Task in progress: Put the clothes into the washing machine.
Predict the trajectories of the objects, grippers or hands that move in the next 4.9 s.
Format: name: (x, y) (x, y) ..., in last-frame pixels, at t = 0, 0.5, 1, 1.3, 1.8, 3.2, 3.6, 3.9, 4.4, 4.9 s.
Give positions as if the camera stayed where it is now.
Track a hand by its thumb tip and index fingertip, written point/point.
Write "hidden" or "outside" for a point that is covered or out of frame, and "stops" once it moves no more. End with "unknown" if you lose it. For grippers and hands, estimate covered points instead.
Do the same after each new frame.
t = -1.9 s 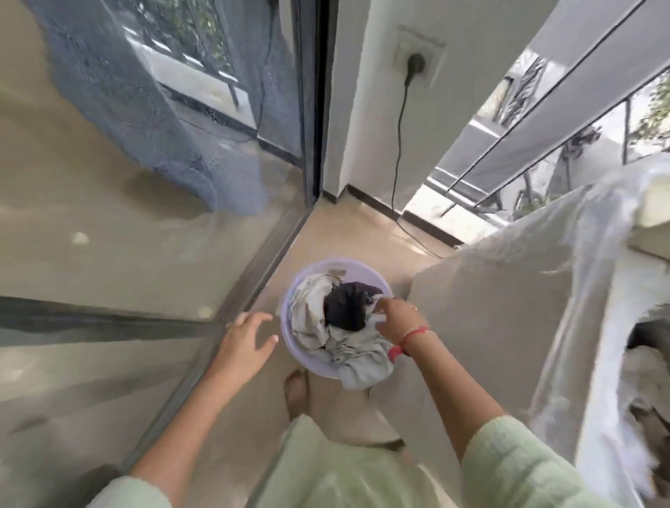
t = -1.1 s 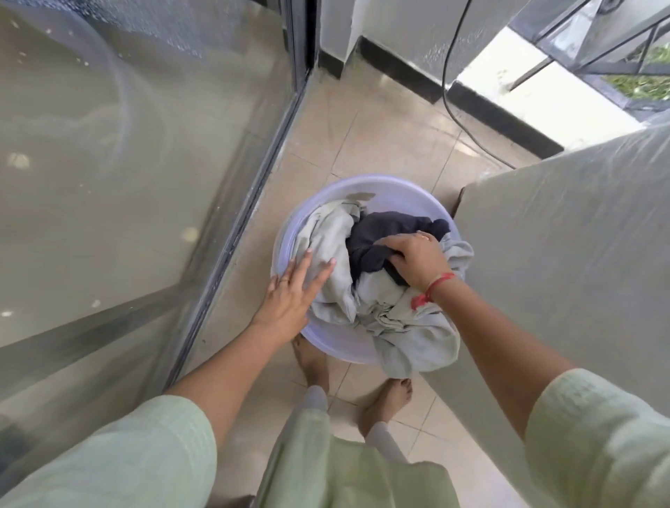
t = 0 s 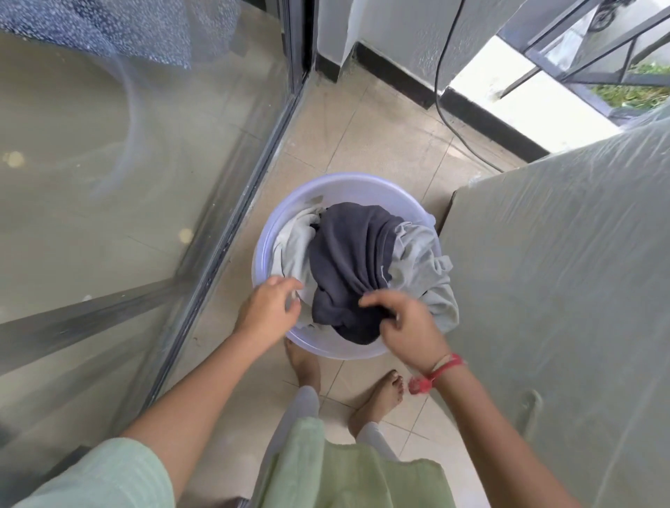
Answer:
dark grey sweatshirt: (351, 267) (345, 267) (321, 264) (321, 266) (345, 263) (344, 255) (357, 259) (356, 274) (296, 283) (358, 273)
left hand: (295, 294)/(298, 278) (280, 224)/(312, 178) (263, 244)/(275, 185) (266, 245)/(273, 187) (267, 241)/(274, 186) (263, 241)/(258, 236) (256, 269)/(250, 234) (257, 281)/(260, 217) unknown
right hand: (393, 312)/(367, 292) (368, 220)/(379, 225) (323, 225)/(342, 253) (331, 218)/(346, 242) (388, 229)/(398, 260) (375, 266)/(383, 237) (285, 268)/(274, 234) (308, 225)/(326, 231) (343, 238)/(357, 261) (480, 258)/(474, 293)

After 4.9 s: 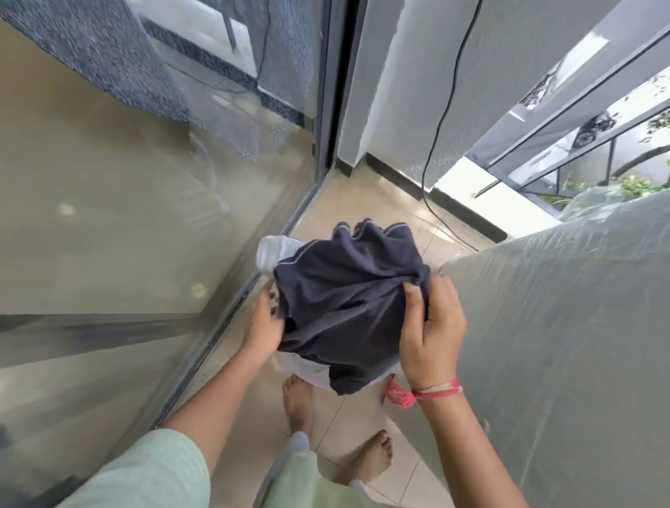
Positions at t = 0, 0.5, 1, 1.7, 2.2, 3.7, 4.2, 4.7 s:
dark grey sweatshirt: (351, 304) (357, 326) outside hidden hidden outside outside outside
left hand: (283, 308)/(275, 285) (284, 311)/(283, 315) (170, 209)/(208, 231) unknown
right hand: (410, 283)/(408, 303) (445, 289)/(439, 295) unknown

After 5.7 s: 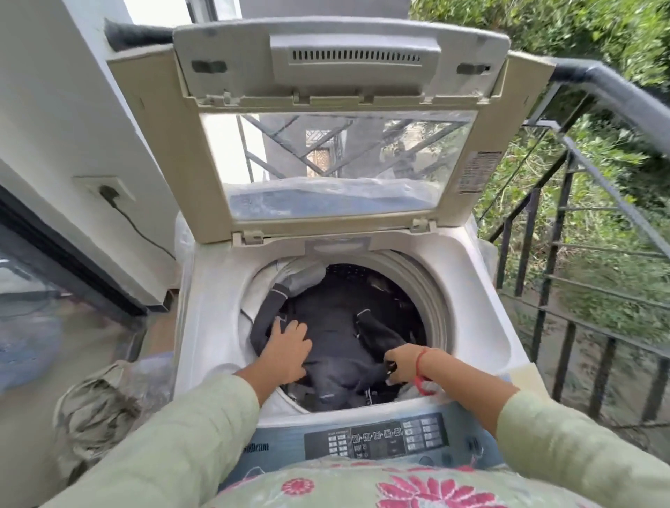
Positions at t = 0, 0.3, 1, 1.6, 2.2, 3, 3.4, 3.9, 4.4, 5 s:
beige patterned bedsheet: (103, 414) (103, 414) (103, 414) (103, 414) (98, 406) (62, 415) outside (27, 351) (42, 314) (208, 258)
left hand: (303, 370)/(303, 344) (343, 420)/(318, 409) (239, 316)/(226, 299) outside (66, 446)/(63, 422) (58, 415)/(76, 381) outside outside outside (165, 104)/(159, 124)
right hand: (385, 388)/(393, 372) (376, 392)/(392, 391) (317, 316)/(311, 309) (61, 415)/(66, 403) (135, 400)/(149, 364) outside/(4, 368) outside/(36, 326) (118, 282)/(108, 271) (183, 157)/(179, 145) (392, 199)/(380, 202)

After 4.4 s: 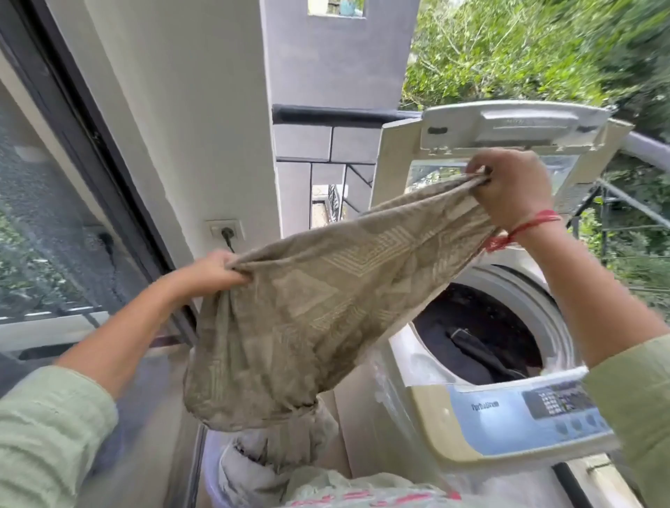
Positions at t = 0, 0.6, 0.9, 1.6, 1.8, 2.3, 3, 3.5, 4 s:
beige patterned bedsheet: (319, 304) (426, 258) (498, 288) (383, 332) (372, 347) (344, 365) (315, 388) (305, 391) (314, 400)
left hand: (260, 272)/(257, 275) (486, 150)/(469, 161) (551, 256)/(516, 246) (252, 385)/(245, 378) (234, 445)/(225, 431) (241, 462)/(230, 444) (289, 438)/(269, 406) (292, 438)/(280, 429) (260, 472)/(235, 458)
right hand: (485, 180)/(471, 174) (579, 206)/(575, 208) (578, 272)/(583, 267) (313, 377)/(297, 353) (285, 400)/(271, 377) (291, 386)/(289, 389) (303, 375)/(304, 374) (246, 422)/(239, 418) (277, 455)/(265, 441)

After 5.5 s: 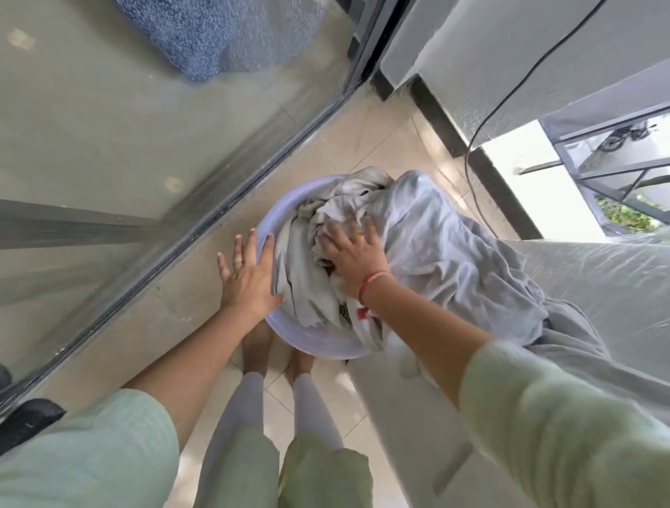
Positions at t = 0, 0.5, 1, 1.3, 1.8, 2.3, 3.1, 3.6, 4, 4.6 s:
beige patterned bedsheet: (440, 262) (422, 271) (427, 297) (444, 322) outside hidden outside hidden hidden outside
left hand: (282, 294)/(265, 233) (268, 305)/(264, 237) (276, 303)/(264, 247) (282, 296)/(271, 239) (504, 507)/(546, 331) unknown
right hand: (336, 257)/(317, 225) (459, 230)/(457, 214) (456, 313)/(453, 304) (443, 343)/(485, 266) outside unknown

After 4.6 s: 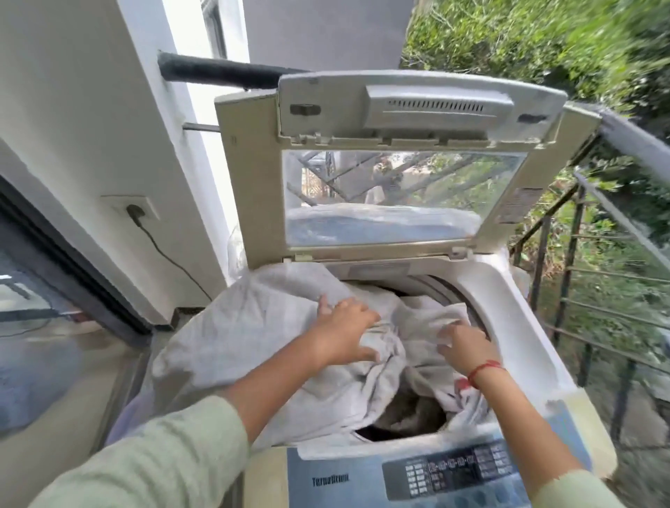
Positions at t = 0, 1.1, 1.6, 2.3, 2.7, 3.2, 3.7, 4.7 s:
beige patterned bedsheet: (325, 351) (316, 315) (304, 385) (271, 383) (367, 310) (334, 350) (311, 330) (395, 353)
left hand: (376, 353)/(374, 312) (271, 271)/(274, 254) (294, 402)/(276, 300) (215, 379)/(216, 359) (411, 325)/(404, 279) (229, 329)/(224, 297) (224, 411)/(204, 359) (344, 358)/(340, 332)
right hand: (438, 339)/(442, 330) (410, 285)/(418, 277) (340, 358)/(339, 306) (259, 363)/(259, 349) (468, 280)/(466, 263) (336, 319)/(334, 285) (211, 366)/(225, 342) (437, 334)/(424, 300)

